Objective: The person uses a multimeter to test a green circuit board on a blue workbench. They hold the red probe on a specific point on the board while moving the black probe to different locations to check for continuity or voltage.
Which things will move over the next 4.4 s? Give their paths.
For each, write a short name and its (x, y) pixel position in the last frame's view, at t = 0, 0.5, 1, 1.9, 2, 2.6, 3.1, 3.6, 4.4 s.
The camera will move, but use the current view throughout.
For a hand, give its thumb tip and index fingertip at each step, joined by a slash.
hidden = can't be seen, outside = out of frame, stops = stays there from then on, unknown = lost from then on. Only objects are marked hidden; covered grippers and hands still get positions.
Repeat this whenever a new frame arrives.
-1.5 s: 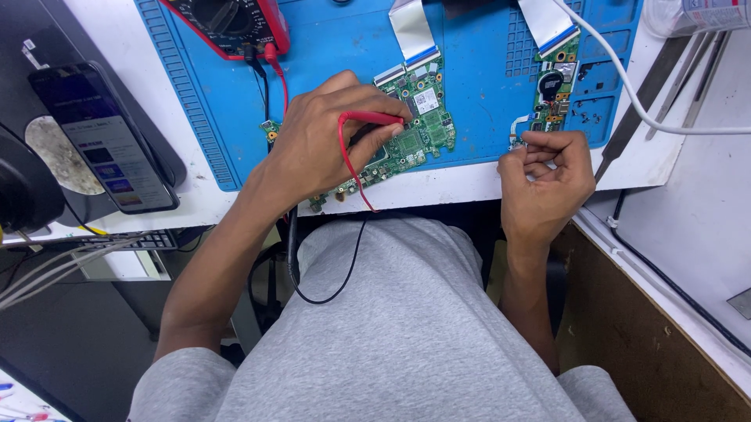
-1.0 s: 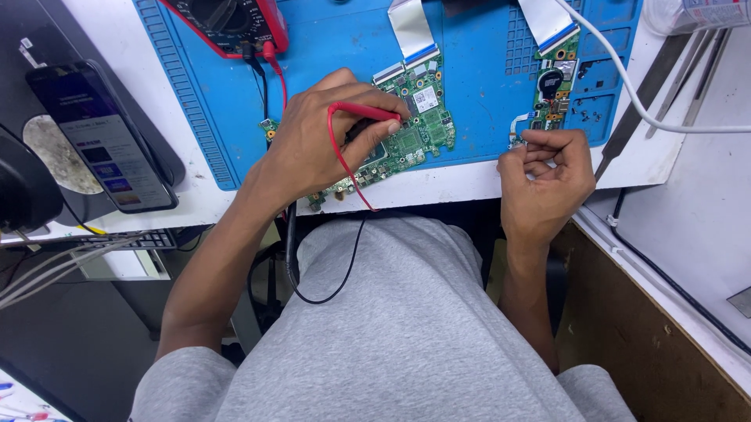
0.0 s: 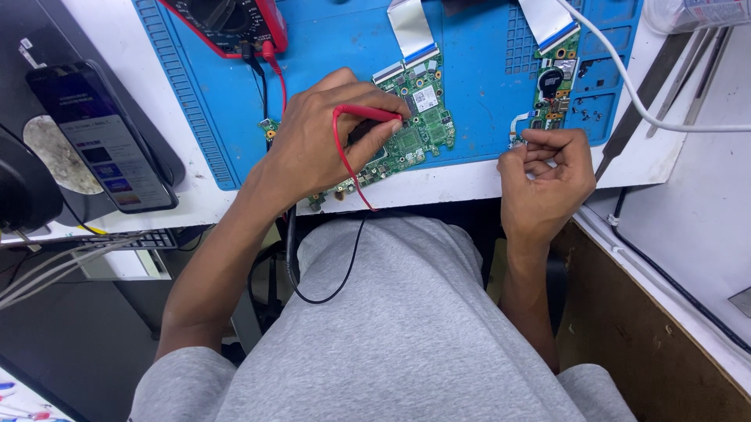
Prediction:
red multimeter probe: (373, 113) (373, 113) (372, 113) (373, 113) (372, 113) (372, 114) (373, 113) (373, 113) (295, 153)
left hand: (401, 124)/(407, 112) (401, 123)/(407, 112) (402, 123)/(406, 112) (402, 123)/(406, 112) (401, 124)/(407, 112) (402, 123)/(408, 112) (402, 123)/(406, 112) (401, 124)/(407, 112) (342, 145)/(362, 123)

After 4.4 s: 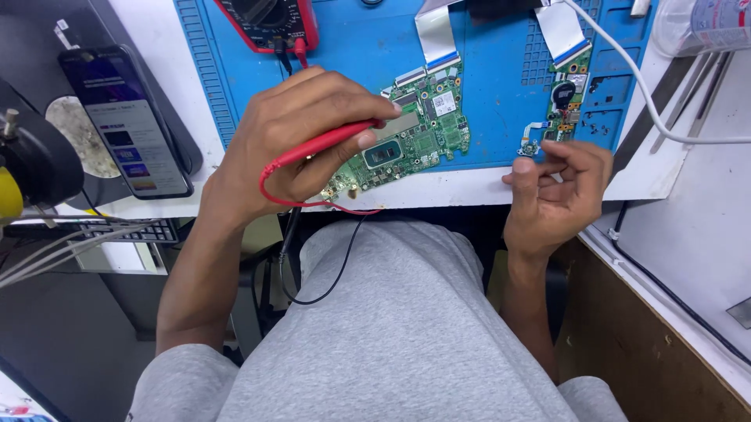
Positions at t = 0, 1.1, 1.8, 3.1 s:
red multimeter probe: (332, 137) (403, 214) (463, 223) (473, 203)
black multimeter probe: (291, 226) (291, 226) (418, 175) (455, 171)
left hand: (378, 132)/(396, 114) (312, 208)/(320, 184) (303, 197)/(297, 187) (298, 217)/(265, 193)
right hand: (528, 156)/(545, 144) (368, 202)/(345, 161) (410, 240)/(402, 209) (437, 195)/(433, 183)

